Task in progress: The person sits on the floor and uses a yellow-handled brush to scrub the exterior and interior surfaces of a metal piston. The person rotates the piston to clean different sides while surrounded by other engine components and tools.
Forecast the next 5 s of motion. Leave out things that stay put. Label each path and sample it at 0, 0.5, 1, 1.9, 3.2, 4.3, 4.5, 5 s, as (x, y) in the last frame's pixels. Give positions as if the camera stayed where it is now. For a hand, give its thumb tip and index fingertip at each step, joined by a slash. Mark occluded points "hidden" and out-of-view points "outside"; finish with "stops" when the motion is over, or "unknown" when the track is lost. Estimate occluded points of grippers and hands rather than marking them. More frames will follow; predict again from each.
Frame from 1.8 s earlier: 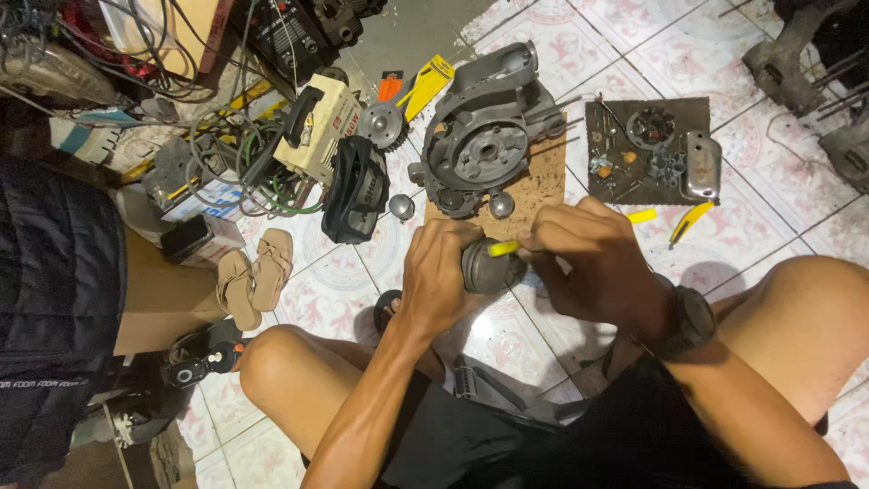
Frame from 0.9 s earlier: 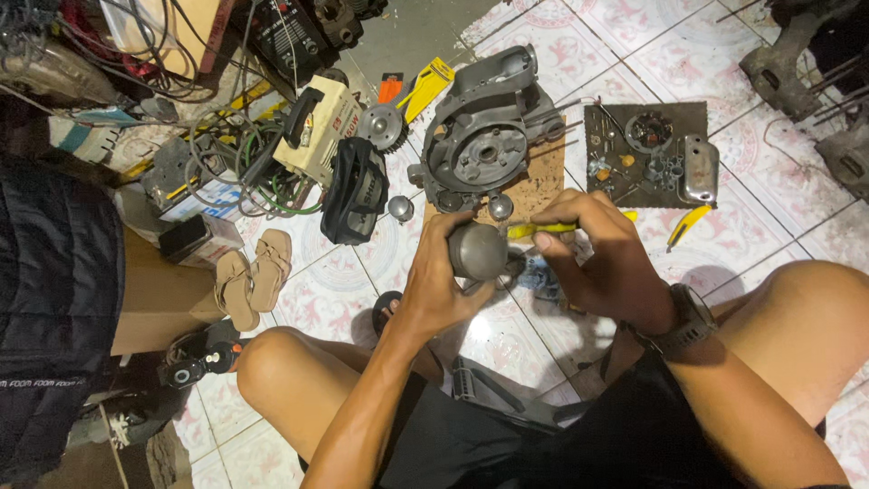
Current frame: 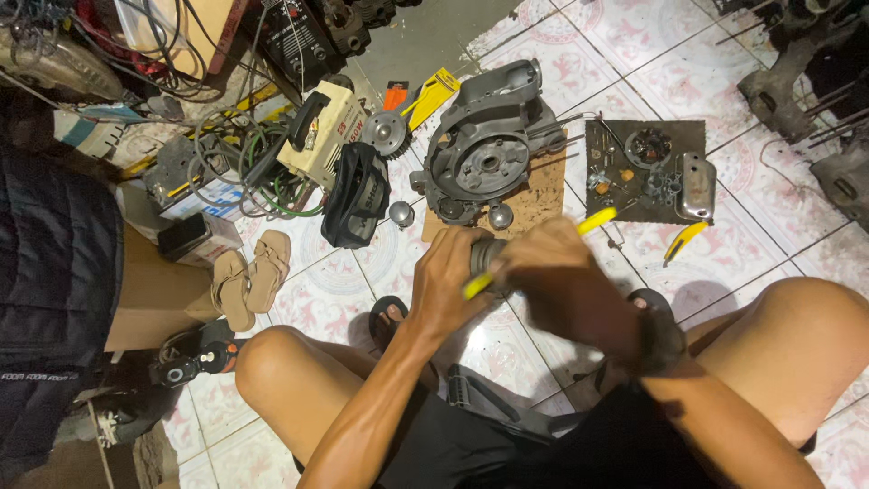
gray metal piston: (487, 264) (486, 262) (482, 266) (475, 265) (467, 272) (462, 270) (459, 269) (464, 278)
yellow-handled wire brush: (539, 251) (572, 230) (591, 216) (571, 251) (552, 260) (554, 257) (577, 227) (586, 222)
left hand: (496, 277)/(486, 239) (509, 271)/(482, 235) (509, 281)/(489, 234) (508, 287)/(475, 231) (493, 289)/(470, 240) (497, 298)/(468, 241) (497, 293)/(466, 237) (503, 299)/(478, 246)
right hand: (537, 274)/(525, 292) (530, 248)/(528, 251) (554, 227)/(551, 220) (536, 258)/(530, 253) (517, 279)/(521, 290) (515, 274)/(517, 292) (535, 245)/(552, 253) (567, 263)/(565, 258)

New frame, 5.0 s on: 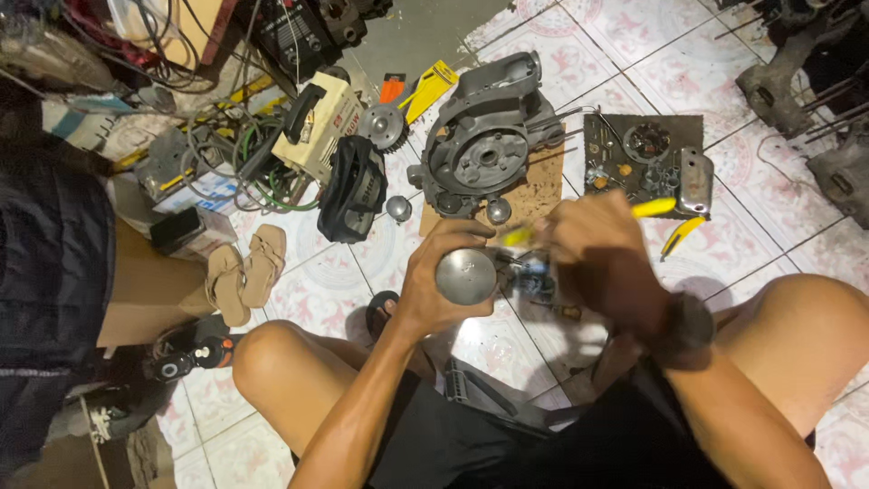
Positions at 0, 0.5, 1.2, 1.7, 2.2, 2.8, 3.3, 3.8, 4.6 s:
gray metal piston: (466, 276) (466, 272) (483, 278) (480, 279) (472, 269) (457, 259) (460, 255) (453, 260) (457, 271)
yellow-handled wire brush: (588, 221) (551, 253) (588, 225) (588, 220) (573, 224) (554, 242) (535, 269) (588, 222) (584, 217)
left hand: (505, 298)/(480, 243) (501, 288)/(475, 236) (513, 283)/(494, 246) (506, 278)/(487, 245) (500, 279)/(478, 243) (489, 274)/(460, 226) (499, 275)/(460, 226) (489, 265)/(454, 226) (498, 285)/(466, 239)
right hand: (568, 262)/(566, 257) (532, 281)/(524, 285) (532, 249)/(530, 264) (545, 235)/(550, 246) (555, 242)/(553, 251) (517, 254)/(522, 265) (513, 298)/(519, 308) (547, 237)/(547, 248) (545, 235)/(548, 241)

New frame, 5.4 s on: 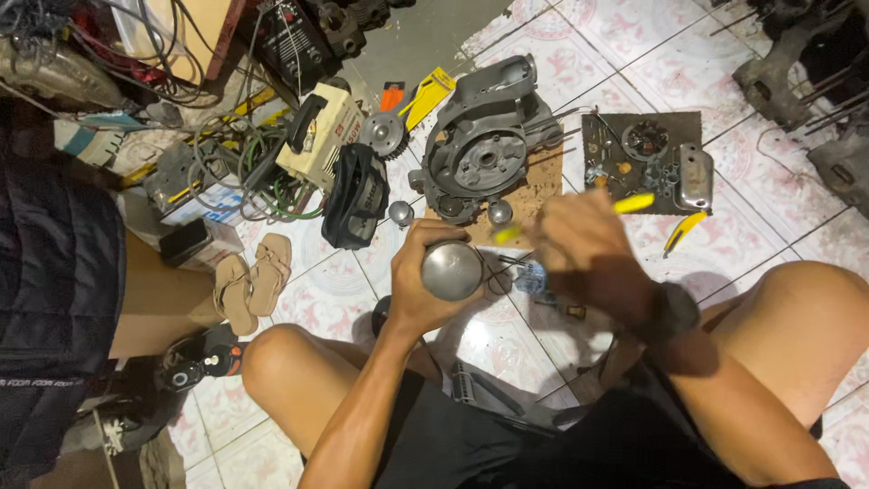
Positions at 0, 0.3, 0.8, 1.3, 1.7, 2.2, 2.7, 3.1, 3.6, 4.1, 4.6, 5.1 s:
gray metal piston: (451, 270) (447, 274) (465, 270) (475, 278) (476, 281) (476, 273) stops
yellow-handled wire brush: (573, 219) (571, 215) (550, 234) (539, 253) (580, 215) (575, 221) (555, 244) (577, 223) (568, 233) (559, 237) (543, 244) (542, 242)
left hand: (490, 280)/(459, 238) (490, 285)/(455, 243) (505, 286)/(471, 239) (507, 275)/(485, 250) (502, 280)/(480, 249) (501, 271)/(479, 243) (502, 270)/(482, 246) (501, 272)/(475, 242) (499, 257)/(478, 238) (502, 257)/(481, 241) (495, 253)/(475, 240) (505, 263)/(484, 245)
right hand: (547, 238)/(544, 249) (541, 231)/(536, 244) (532, 243)/(529, 267) (501, 279)/(513, 293) (536, 231)/(544, 245) (528, 255)/(540, 270) (515, 242)/(534, 274) (539, 236)/(542, 236) (529, 241)/(539, 258) (514, 239)/(523, 248) (496, 266)/(513, 269) (489, 266)/(514, 272)

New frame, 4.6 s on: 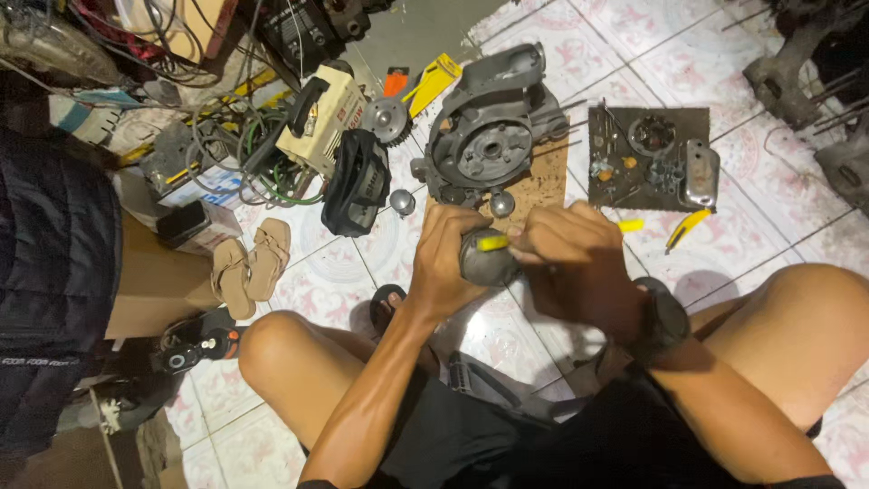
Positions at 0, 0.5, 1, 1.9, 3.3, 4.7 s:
yellow-handled wire brush: (559, 235) (559, 233) (561, 232) (559, 245) (565, 232) (580, 216)
left hand: (509, 243)/(489, 228) (518, 253)/(497, 234) (523, 255)/(502, 235) (504, 254)/(479, 224) (508, 259)/(475, 225) (512, 273)/(478, 227)
right hand: (510, 256)/(526, 259) (503, 256)/(528, 263) (514, 254)/(524, 253) (511, 259)/(529, 267) (516, 243)/(543, 251) (552, 216)/(554, 210)

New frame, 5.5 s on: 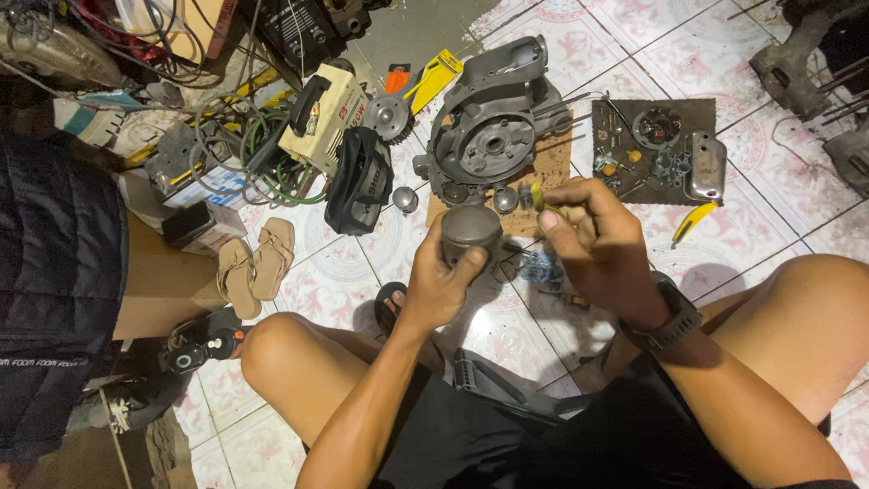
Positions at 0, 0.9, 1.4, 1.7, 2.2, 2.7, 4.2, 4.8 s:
gray metal piston: (471, 238) (475, 253) (474, 264) (473, 267) (473, 264) (481, 264) (458, 267) (451, 274)
yellow-handled wire brush: (576, 205) (566, 225) (563, 230) (563, 236) (563, 229) (563, 234) (577, 225) (565, 235)
left hand: (485, 250)/(479, 217) (430, 221)/(506, 230) (428, 225)/(508, 240) (427, 228)/(510, 246) (423, 225)/(508, 230) (440, 233)/(492, 219) (411, 236)/(479, 225) (393, 234)/(486, 218)
right hand: (547, 223)/(543, 206) (536, 224)/(533, 206) (541, 231)/(536, 220) (536, 237)/(531, 224) (542, 232)/(546, 222) (520, 248)/(533, 257) (541, 237)/(552, 249) (540, 233)/(544, 236)

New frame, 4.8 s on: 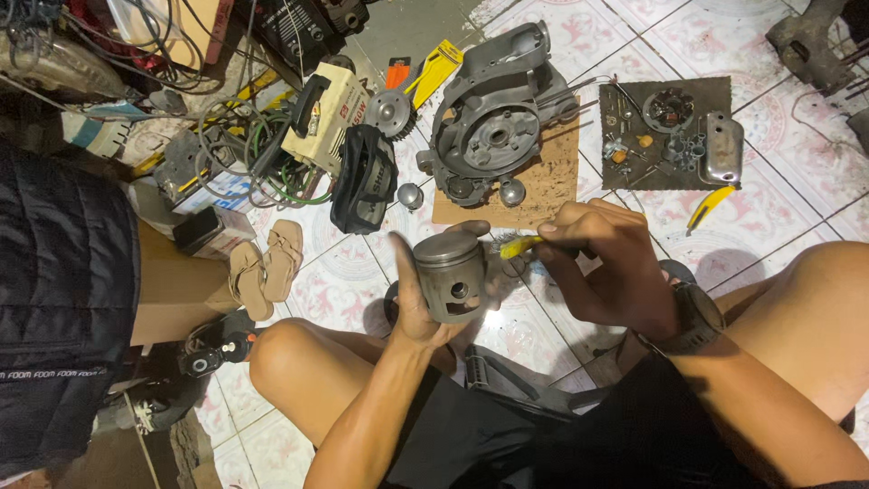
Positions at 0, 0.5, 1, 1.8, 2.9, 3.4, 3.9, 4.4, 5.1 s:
gray metal piston: (451, 277) (464, 268) (467, 268) (475, 268) (473, 266) (472, 271) (470, 272) (477, 269) (466, 267)
yellow-handled wire brush: (565, 236) (568, 232) (572, 229) (571, 237) (565, 238) (572, 238) (568, 244) (563, 245) (602, 221)
left hand: (390, 238)/(485, 218) (414, 237)/(487, 220) (424, 235)/(489, 224) (428, 239)/(486, 229) (431, 235)/(490, 214) (433, 243)/(484, 218) (434, 253)/(483, 226) (428, 241)/(477, 214) (416, 229)/(496, 217)
right hand: (538, 235)/(543, 239) (529, 240)/(531, 242) (534, 232)/(540, 241) (523, 245)/(537, 262) (520, 250)/(520, 261) (530, 242)/(537, 259) (529, 253)/(536, 268) (521, 255)/(531, 278) (583, 224)/(586, 221)

